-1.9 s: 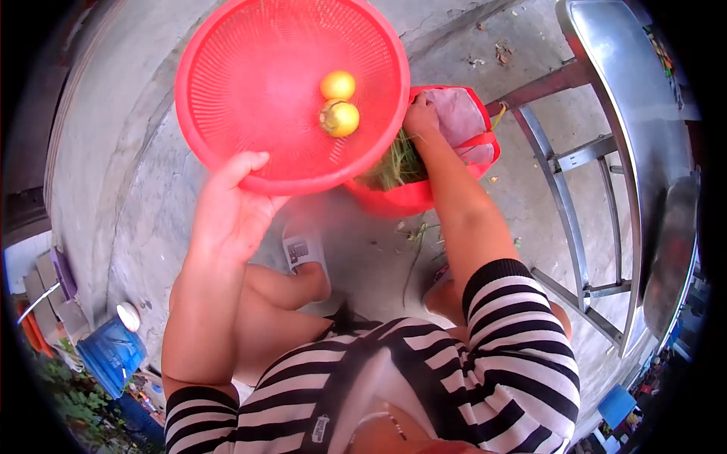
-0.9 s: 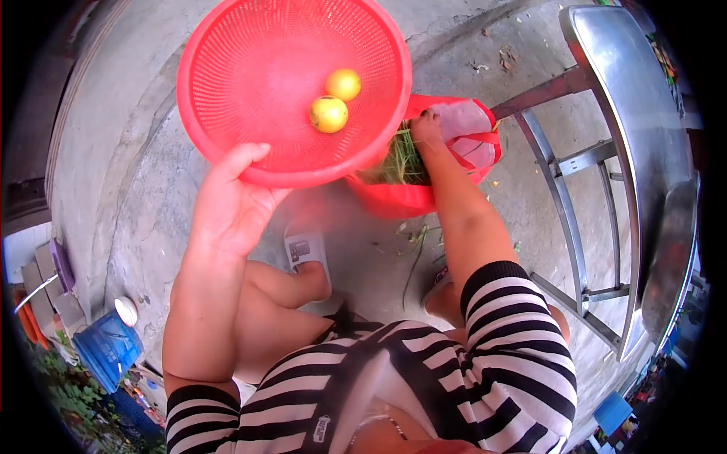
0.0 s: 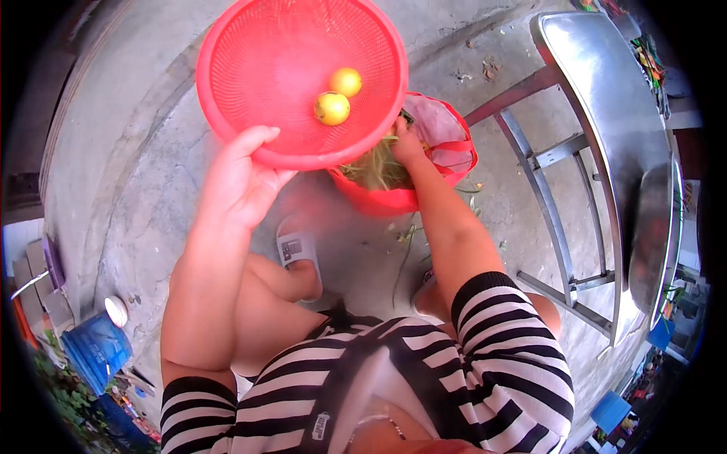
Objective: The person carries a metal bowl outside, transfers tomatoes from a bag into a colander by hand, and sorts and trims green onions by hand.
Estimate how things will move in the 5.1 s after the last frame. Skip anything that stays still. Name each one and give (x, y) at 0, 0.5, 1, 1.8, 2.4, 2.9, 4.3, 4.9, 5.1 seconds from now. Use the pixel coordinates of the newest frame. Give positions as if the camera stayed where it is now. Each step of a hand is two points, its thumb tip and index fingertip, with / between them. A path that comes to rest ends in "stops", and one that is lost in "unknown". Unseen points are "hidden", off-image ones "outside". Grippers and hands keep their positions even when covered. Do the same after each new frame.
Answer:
red plastic colander: (302, 74) (297, 82) (297, 79) (301, 80) (313, 94) (303, 86) (293, 92) (301, 92) (301, 94)
small yellow tomato: (345, 82) (331, 94) (334, 76) (339, 71) (360, 91) (343, 65) (326, 72) (336, 76) (336, 79)
yellow tomato with green scar: (332, 108) (318, 119) (341, 117) (334, 124) (344, 143) (335, 122) (324, 129) (333, 133) (330, 135)
large orange tomato: hidden (458, 93) (283, 118) (302, 108) (309, 131) (297, 121) (288, 128) (295, 131) (293, 133)
yellow-green tomato: hidden (445, 121) (330, 101) (338, 98) (352, 119) (344, 94) (331, 100) (342, 104) (339, 107)
small orange tomato: hidden hidden hidden (410, 127) (331, 105) (313, 92) (302, 99) (310, 102) (309, 105)
small yellow-green tomato: hidden hidden hidden hidden (296, 83) (282, 90) (272, 101) (280, 102) (280, 104)
left hand: (274, 126)/(277, 105) (274, 133)/(276, 115) (274, 138)/(279, 115) (273, 135)/(276, 112) (286, 151)/(290, 127) (275, 141)/(281, 117) (272, 145)/(276, 121) (278, 150)/(282, 124) (277, 150)/(281, 125)
right hand: (392, 140)/(394, 120) (442, 101)/(462, 93) (411, 135)/(411, 132) (408, 130)/(414, 122) (434, 81)/(429, 70) (414, 142)/(420, 135) (421, 133)/(419, 126) (421, 160)/(421, 150) (419, 143)/(433, 136)

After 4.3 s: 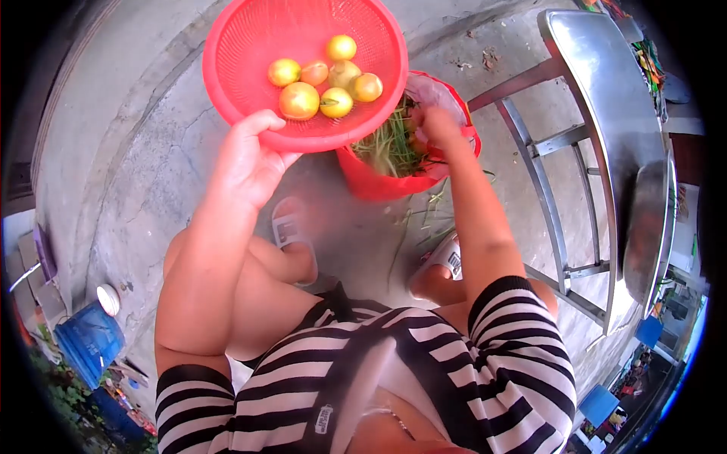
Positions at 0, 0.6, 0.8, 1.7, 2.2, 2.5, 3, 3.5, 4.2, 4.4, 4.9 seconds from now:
red plastic colander: (306, 65) (314, 64) (313, 67) (315, 71) (304, 67) (302, 64) (308, 70) (290, 69) (286, 72) (284, 71) (270, 66)
small yellow tomato: (341, 48) (351, 51) (350, 55) (364, 47) (352, 44) (344, 45) (348, 52) (335, 34) (326, 39) (320, 38) (302, 37)
yellow tomato with green scar: (335, 103) (345, 107) (341, 109) (352, 101) (343, 99) (335, 102) (342, 108) (331, 89) (323, 92) (317, 93) (302, 93)
large orange tomato: (299, 101) (306, 104) (304, 106) (317, 97) (307, 96) (298, 99) (299, 106) (294, 90) (286, 93) (280, 95) (263, 98)
yellow-green tomato: (344, 75) (355, 79) (351, 82) (371, 70) (361, 67) (353, 69) (358, 74) (346, 55) (338, 60) (332, 60) (315, 59)
small orange tomato: (315, 73) (324, 76) (322, 79) (331, 69) (320, 69) (310, 70) hidden hidden hidden hidden hidden
small yellow-green tomato: (284, 73) (292, 74) (292, 77) (308, 67) (296, 67) (286, 70) (291, 82) (284, 63) (275, 66) (268, 67) (249, 71)
split orange tomato: (366, 87) (377, 91) (372, 96) (379, 89) (371, 85) (364, 87) (370, 90) (355, 72) (349, 77) (344, 78) (329, 74)
large yellow-orange tomato: hidden hidden hidden (347, 74) (336, 70) (329, 72) (332, 78) (318, 62) (312, 66) (307, 67) (290, 66)
small golden tomato: hidden hidden hidden hidden hidden (431, 117) (313, 117) (315, 105) (308, 109) (303, 110) (288, 110)
yellow-orange tomato: hidden hidden hidden hidden hidden (443, 105) (265, 79) (260, 84) (251, 88) (244, 89) (226, 96)
left hand: (282, 116)/(285, 95) (289, 121)/(291, 97) (288, 121)/(290, 98) (295, 117)/(298, 94) (286, 116)/(289, 92) (280, 119)/(281, 91) (281, 128)/(287, 104) (270, 115)/(275, 93) (262, 118)/(266, 96) (254, 120)/(260, 98) (240, 121)/(249, 96)
right hand: (423, 117)/(420, 110) (420, 144)/(419, 134) (420, 127)/(434, 121) (410, 125)/(411, 116) (407, 127)/(412, 116) (443, 105)/(440, 101) (431, 80)/(427, 80) (404, 112)/(405, 112) (389, 93)/(395, 91) (385, 97)/(393, 94) (400, 112)/(409, 103)

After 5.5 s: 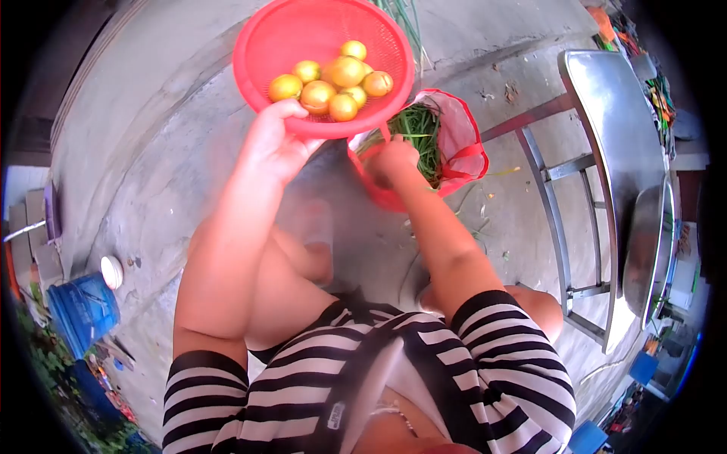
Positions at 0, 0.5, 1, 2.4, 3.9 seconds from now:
red plastic colander: (324, 66) (297, 70) (271, 83) (219, 115) (219, 115)
small yellow tomato: (353, 51) (324, 57) hidden hidden hidden
yellow tomato with green scar: (354, 96) (334, 99) hidden hidden hidden
large orange tomato: (318, 96) (298, 100) hidden hidden hidden
small yellow-green tomato: (307, 72) (285, 78) hidden hidden hidden
split orange tomato: (377, 83) (354, 86) hidden hidden hidden
large yellow-orange tomato: (345, 72) (324, 76) (292, 76) hidden hidden
small golden tomato: (343, 107) (324, 109) hidden hidden hidden
yellow-orange tomato: (285, 89) (268, 92) hidden hidden hidden
pale green tomato: hidden (425, 132) (244, 96) hidden hidden
bunch of green onions: hidden hidden hidden (408, 143) (449, 129)
left hand: (306, 109)/(307, 90) (288, 110)/(284, 93) (264, 111)/(269, 106) (389, 92)/(390, 82) (487, 177)/(488, 136)
right hand: (382, 156)/(390, 149) (412, 131)/(430, 130) (442, 97)/(443, 77) (433, 134)/(436, 134) (504, 154)/(493, 112)

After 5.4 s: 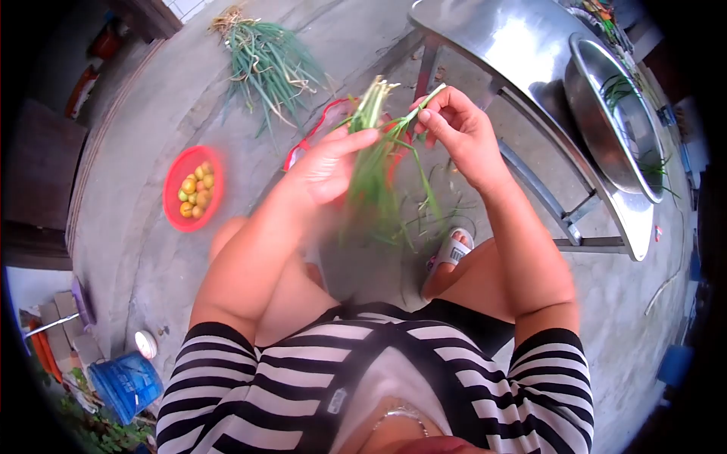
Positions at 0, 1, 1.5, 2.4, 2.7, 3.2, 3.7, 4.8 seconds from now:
bunch of green onions: (366, 142) (359, 150) (356, 156) (362, 154) (364, 155) (340, 151) (363, 146) (375, 143)
few green onion stalks: hidden hidden hidden hidden (388, 134) (428, 117) (408, 136) (421, 130)
left hand: (375, 131)/(387, 123) (371, 145)/(370, 141) (364, 145)/(366, 146) (369, 135)/(378, 139) (377, 137)/(382, 137) (352, 122)/(358, 129) (340, 105)/(382, 121) (380, 157)/(386, 143)
right hand: (424, 113)/(428, 118) (393, 134)/(400, 130) (446, 117)/(456, 116) (407, 115)/(405, 130) (397, 122)/(396, 130) (446, 94)/(441, 101) (379, 133)/(382, 136) (390, 133)/(393, 133)

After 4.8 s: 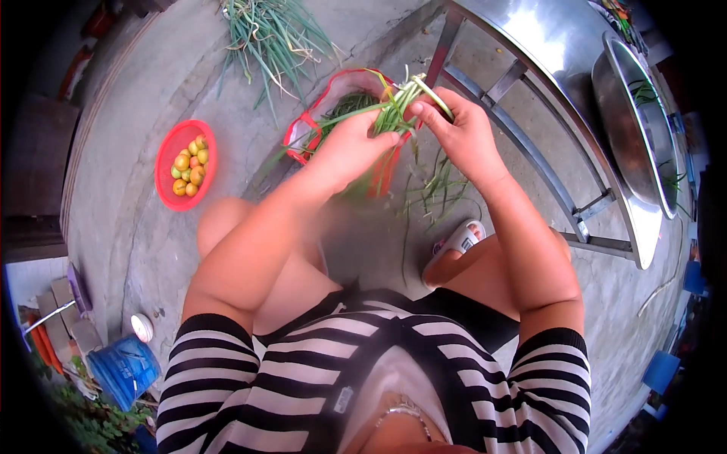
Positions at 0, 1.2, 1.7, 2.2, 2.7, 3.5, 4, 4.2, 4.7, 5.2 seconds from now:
bunch of green onions: (386, 119) (385, 130) (390, 139) (372, 122) (387, 123) (361, 125) (407, 162) (414, 174) (426, 166) (438, 159)
few green onion stalks: (445, 111) (508, 92) (470, 110) (458, 115) (448, 119) (439, 133) (501, 153) (500, 165) (487, 157) (481, 153)
left hand: (396, 137)/(402, 122) (403, 136)/(406, 127) (402, 133)/(410, 138) (388, 107)/(402, 112) (416, 130)/(415, 127) (402, 108)/(400, 112) (446, 172)/(448, 165) (456, 179)/(454, 167) (452, 170)/(455, 161) (446, 167)/(461, 145)
right hand: (410, 111)/(412, 111) (485, 83)/(483, 87) (444, 110)/(438, 105) (427, 112)/(431, 119) (418, 116)/(422, 116) (412, 151)/(413, 136) (498, 131)/(482, 138) (501, 139)/(488, 149) (488, 133)/(476, 145) (456, 135)/(458, 136)

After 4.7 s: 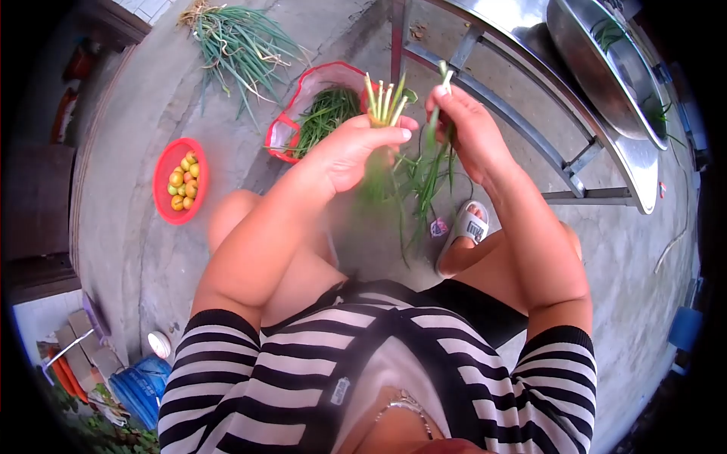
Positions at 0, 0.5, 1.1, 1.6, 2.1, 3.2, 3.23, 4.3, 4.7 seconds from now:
bunch of green onions: (382, 134) (394, 126) (392, 108) (391, 130) (326, 95) (346, 110) (352, 108) (366, 119) (374, 123)
few green onion stalks: (441, 113) (434, 111) (474, 80) (439, 106) (508, 83) (447, 35) (456, 53) (479, 91) (445, 106)
left hand: (406, 132)/(411, 125) (403, 132)/(417, 110) (399, 128)/(406, 107) (390, 142)/(398, 123) (351, 94)/(352, 90) (370, 92)/(375, 91) (377, 96)/(380, 95) (399, 119)/(396, 120) (408, 118)/(406, 119)
right hand: (435, 90)/(428, 104) (404, 99)/(408, 100) (444, 66)/(444, 74) (416, 99)/(417, 101) (486, 59)/(487, 68) (404, 21)/(409, 30) (418, 39)/(422, 49) (446, 83)/(450, 87) (409, 100)/(418, 106)

